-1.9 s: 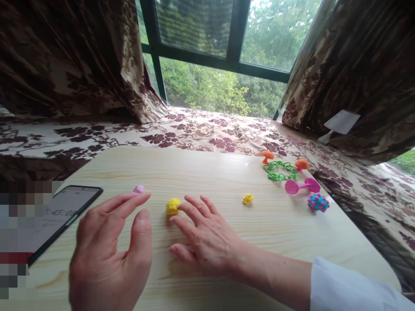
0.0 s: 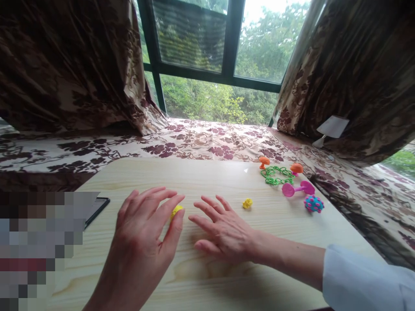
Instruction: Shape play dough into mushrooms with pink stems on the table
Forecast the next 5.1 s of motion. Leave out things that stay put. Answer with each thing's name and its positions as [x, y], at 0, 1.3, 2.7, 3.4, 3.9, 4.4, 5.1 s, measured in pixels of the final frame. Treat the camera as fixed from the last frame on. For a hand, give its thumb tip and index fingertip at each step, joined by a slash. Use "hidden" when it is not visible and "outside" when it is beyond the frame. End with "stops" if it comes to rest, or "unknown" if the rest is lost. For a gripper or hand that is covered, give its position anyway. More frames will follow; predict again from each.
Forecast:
large yellow play dough piece: [235, 251] [235, 251] [235, 251] hidden hidden [250, 237] [237, 173]
left hand: [182, 215]/[187, 199] [169, 248]/[174, 232] [169, 235]/[176, 214] [177, 234]/[185, 215] [189, 244]/[194, 225] [242, 237]/[242, 231] [233, 174]/[230, 171]
right hand: [197, 249]/[191, 220] [205, 217]/[191, 210] [210, 203]/[198, 198] [192, 236]/[190, 207] [206, 214]/[197, 200] [246, 189]/[236, 187] [257, 175]/[251, 170]

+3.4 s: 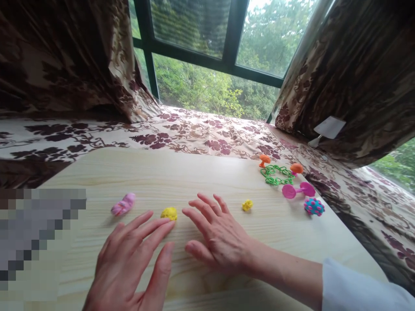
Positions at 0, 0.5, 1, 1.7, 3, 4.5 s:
large yellow play dough piece: hidden hidden [255, 250] [242, 176] [246, 191] [254, 200]
left hand: [168, 250]/[179, 227] [183, 260]/[189, 238] [245, 248]/[245, 240] [238, 176]/[233, 172] [239, 193]/[233, 192] [252, 206]/[249, 197]
right hand: [186, 249]/[184, 212] [204, 223]/[194, 206] [254, 195]/[242, 193] [265, 178]/[257, 171] [249, 195]/[246, 192] [254, 196]/[253, 201]

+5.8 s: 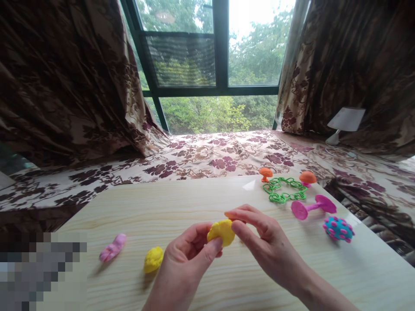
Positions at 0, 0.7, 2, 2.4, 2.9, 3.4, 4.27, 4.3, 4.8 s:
large yellow play dough piece: [221, 232] [224, 243] [219, 238] [222, 242] [219, 234] [214, 244] [215, 231] [216, 233] [215, 229]
left hand: [223, 238]/[221, 228] [226, 240]/[226, 231] [219, 234]/[219, 228] [224, 240]/[226, 226] [214, 233]/[215, 222] [215, 239]/[221, 227] [213, 233]/[221, 221] [213, 233]/[221, 223] [215, 233]/[219, 219]
right hand: [234, 226]/[224, 224] [234, 228]/[227, 238] [228, 232]/[224, 237] [229, 233]/[226, 243] [229, 232]/[224, 235] [224, 241]/[221, 247] [225, 235]/[225, 252] [224, 236]/[226, 254] [230, 225]/[226, 220]

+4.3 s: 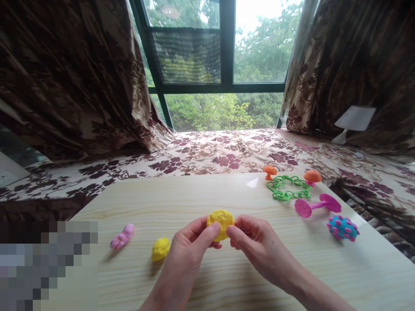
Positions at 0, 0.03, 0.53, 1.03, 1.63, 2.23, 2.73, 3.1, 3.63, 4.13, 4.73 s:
left hand: [218, 225]/[226, 215] [218, 225]/[227, 216] [221, 225]/[224, 212] [224, 226]/[228, 216] [216, 221]/[227, 216] [222, 230]/[224, 217] [218, 225]/[220, 216] [222, 232]/[226, 233] [219, 224]/[224, 215] stops
right hand: [230, 227]/[230, 244] [229, 228]/[231, 245] [235, 218]/[231, 214] [233, 224]/[229, 227] [233, 218]/[228, 218] [236, 216]/[229, 222] [234, 220]/[232, 229] [233, 224]/[233, 234] [235, 219]/[235, 234] [232, 228]/[229, 248] [224, 242]/[227, 261]

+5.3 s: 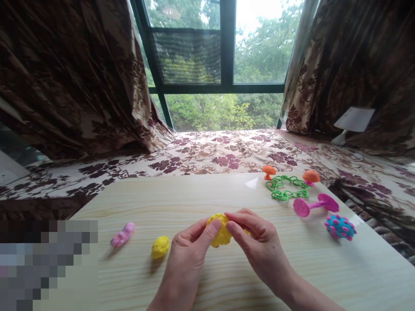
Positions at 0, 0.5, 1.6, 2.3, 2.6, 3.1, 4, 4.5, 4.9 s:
large yellow play dough piece: [219, 230] [221, 230] [220, 234] [213, 237] [221, 238] [215, 238] [219, 236] [220, 226] [218, 229]
left hand: [218, 227]/[223, 214] [221, 220]/[227, 213] [217, 225]/[227, 219] [220, 227]/[232, 225] [230, 231]/[237, 230] [222, 229]/[231, 230] [220, 230]/[228, 224] [218, 221]/[226, 219] [220, 225]/[223, 216]
right hand: [231, 225]/[223, 217] [236, 217]/[226, 208] [235, 222]/[222, 212] [237, 220]/[218, 226] [248, 208]/[227, 214] [235, 225]/[218, 224] [236, 228]/[217, 231] [235, 231]/[227, 216] [231, 235]/[224, 226]

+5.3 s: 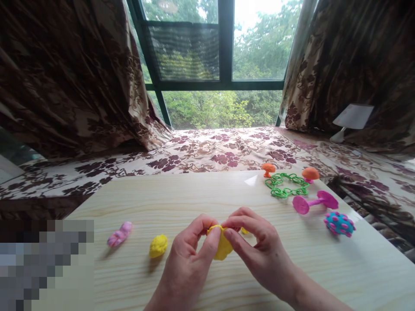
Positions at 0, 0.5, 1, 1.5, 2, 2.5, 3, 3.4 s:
large yellow play dough piece: [220, 241] [223, 230] [224, 230] [222, 232] [220, 238] [221, 231] [222, 233] [226, 230]
left hand: [221, 229]/[225, 232] [217, 223]/[219, 213] [225, 231]/[228, 214] [220, 228]/[225, 215] [222, 226]/[229, 220] [224, 228]/[227, 215] [224, 226]/[230, 215] [223, 231]/[227, 216]
right hand: [230, 232]/[222, 233] [235, 220]/[227, 216] [233, 226]/[227, 215] [230, 229]/[225, 213] [227, 231]/[224, 235] [233, 228]/[225, 218] [233, 228]/[225, 214] [234, 224]/[228, 224]

